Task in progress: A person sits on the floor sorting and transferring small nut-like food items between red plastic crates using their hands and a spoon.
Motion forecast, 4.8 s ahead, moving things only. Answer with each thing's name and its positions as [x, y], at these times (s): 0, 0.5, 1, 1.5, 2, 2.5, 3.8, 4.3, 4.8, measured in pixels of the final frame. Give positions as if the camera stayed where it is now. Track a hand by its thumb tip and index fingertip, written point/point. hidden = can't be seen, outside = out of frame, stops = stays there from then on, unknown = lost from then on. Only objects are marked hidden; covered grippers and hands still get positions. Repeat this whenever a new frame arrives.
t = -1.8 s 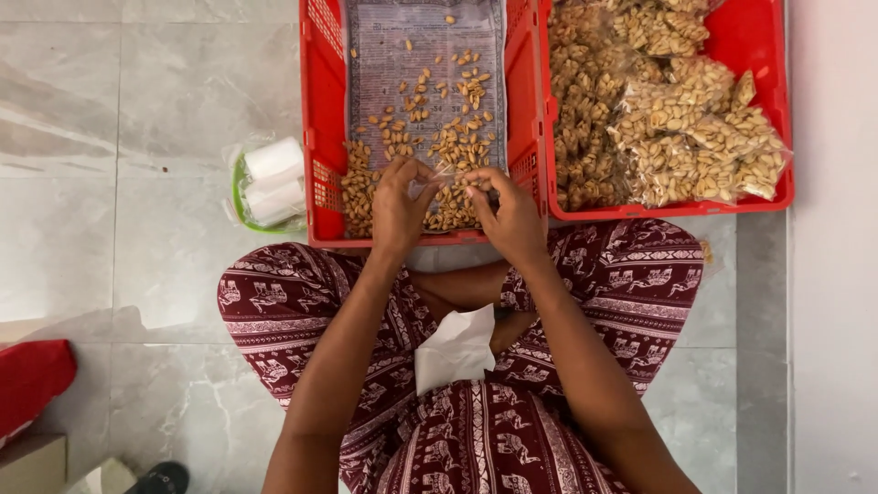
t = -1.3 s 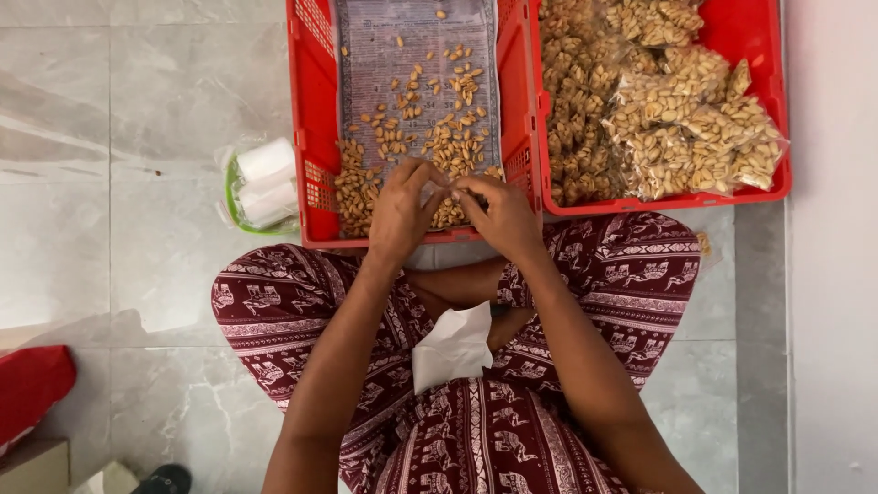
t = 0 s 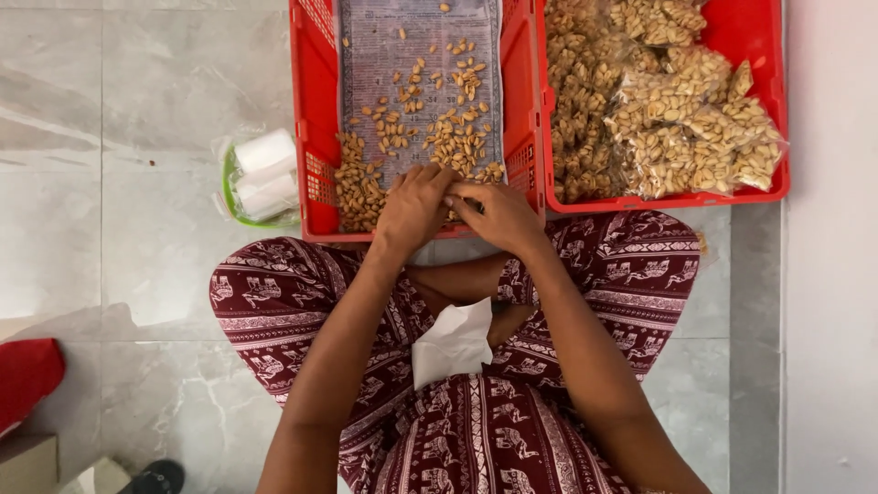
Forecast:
small clear plastic bag: [450, 196] [447, 194] [454, 194] [448, 188] [461, 179] [419, 161] [392, 155] [423, 165] [436, 176]
metal spoon: hidden hidden hidden hidden hidden hidden [453, 156] [511, 135] [528, 147]
left hand: [447, 207]/[455, 181] [444, 204]/[453, 179] [441, 211]/[454, 182] [450, 205]/[456, 186] [461, 192]/[454, 184] [393, 151]/[382, 146] [387, 147]/[377, 147] [413, 162]/[425, 152] [439, 175]/[441, 167]
right hand: [453, 202]/[441, 195] [450, 197]/[443, 189] [448, 205]/[455, 215] [456, 200]/[446, 192] [481, 166]/[463, 164] [460, 154]/[449, 147] [487, 130]/[480, 127] [567, 116]/[555, 106] [579, 137]/[567, 131]

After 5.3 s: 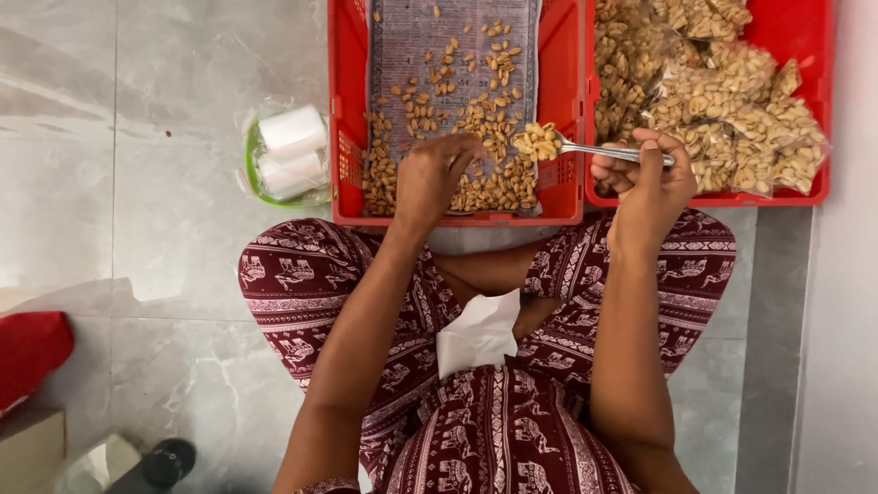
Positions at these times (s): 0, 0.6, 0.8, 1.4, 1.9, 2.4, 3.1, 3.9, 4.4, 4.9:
small clear plastic bag: [480, 161] [478, 152] [479, 149] [500, 157] [511, 145] [498, 168] [497, 170] [455, 137] [440, 131] [428, 132]
metal spoon: [587, 150] [559, 159] [560, 157] [552, 158] [573, 132] [537, 140] [536, 146] [499, 169] [485, 168] [475, 174]
left hand: [479, 152]/[481, 144] [477, 143]/[474, 137] [474, 143]/[472, 136] [486, 157]/[492, 132] [495, 164]/[482, 112] [519, 182]/[499, 165] [520, 184]/[517, 149] [459, 126]/[462, 121] [453, 136]/[443, 107] [440, 138]/[435, 107]
right hand: [649, 146]/[639, 135] [619, 151]/[605, 142] [619, 154]/[606, 142] [598, 151]/[582, 143] [624, 115]/[616, 101] [565, 125]/[553, 126] [572, 128]/[556, 136] [503, 136]/[497, 149] [513, 137]/[500, 147] [498, 151]/[482, 161]

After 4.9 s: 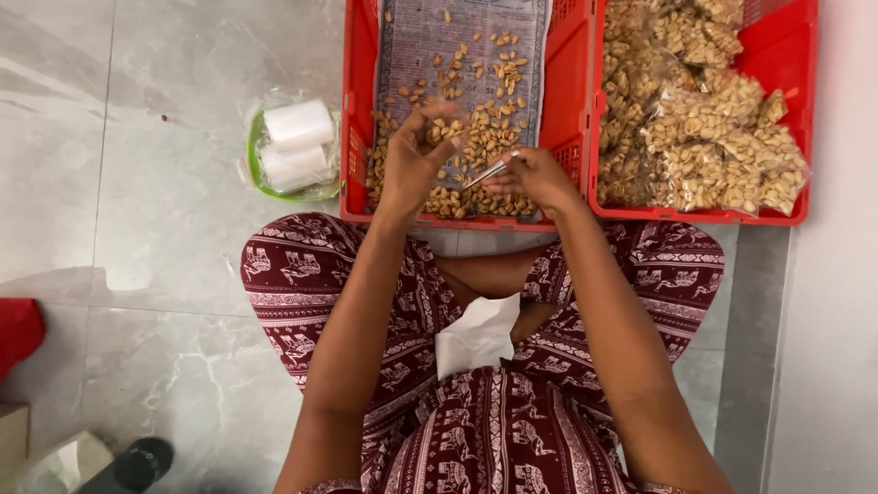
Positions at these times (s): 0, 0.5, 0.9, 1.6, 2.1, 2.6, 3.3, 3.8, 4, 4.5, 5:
small clear plastic bag: [446, 132] [451, 138] [474, 158] [487, 151] [489, 159] [493, 141] [508, 190] [647, 150] [699, 172] [684, 166] [670, 171]
metal spoon: [483, 177] [518, 150] [590, 75] [557, 96] [547, 109] [589, 107] [537, 172] [510, 205] stops
left hand: [456, 139]/[454, 108] [465, 150]/[461, 118] [485, 172]/[491, 153] [486, 180]/[487, 158] [489, 179]/[495, 152] [484, 154]/[488, 135] [517, 190]/[518, 180] [496, 162]/[503, 153] [499, 165]/[507, 156] [491, 155]/[501, 147] [494, 149]/[503, 142]
right hand: [507, 156]/[491, 165] [573, 125]/[561, 126] [670, 37]/[647, 45] [597, 66]/[579, 74] [589, 77]/[571, 85] [665, 88]/[640, 90] [509, 201]/[521, 175] [687, 156]/[682, 152] [715, 161]/[717, 164] [694, 160]/[700, 165] [676, 170]/[682, 170]

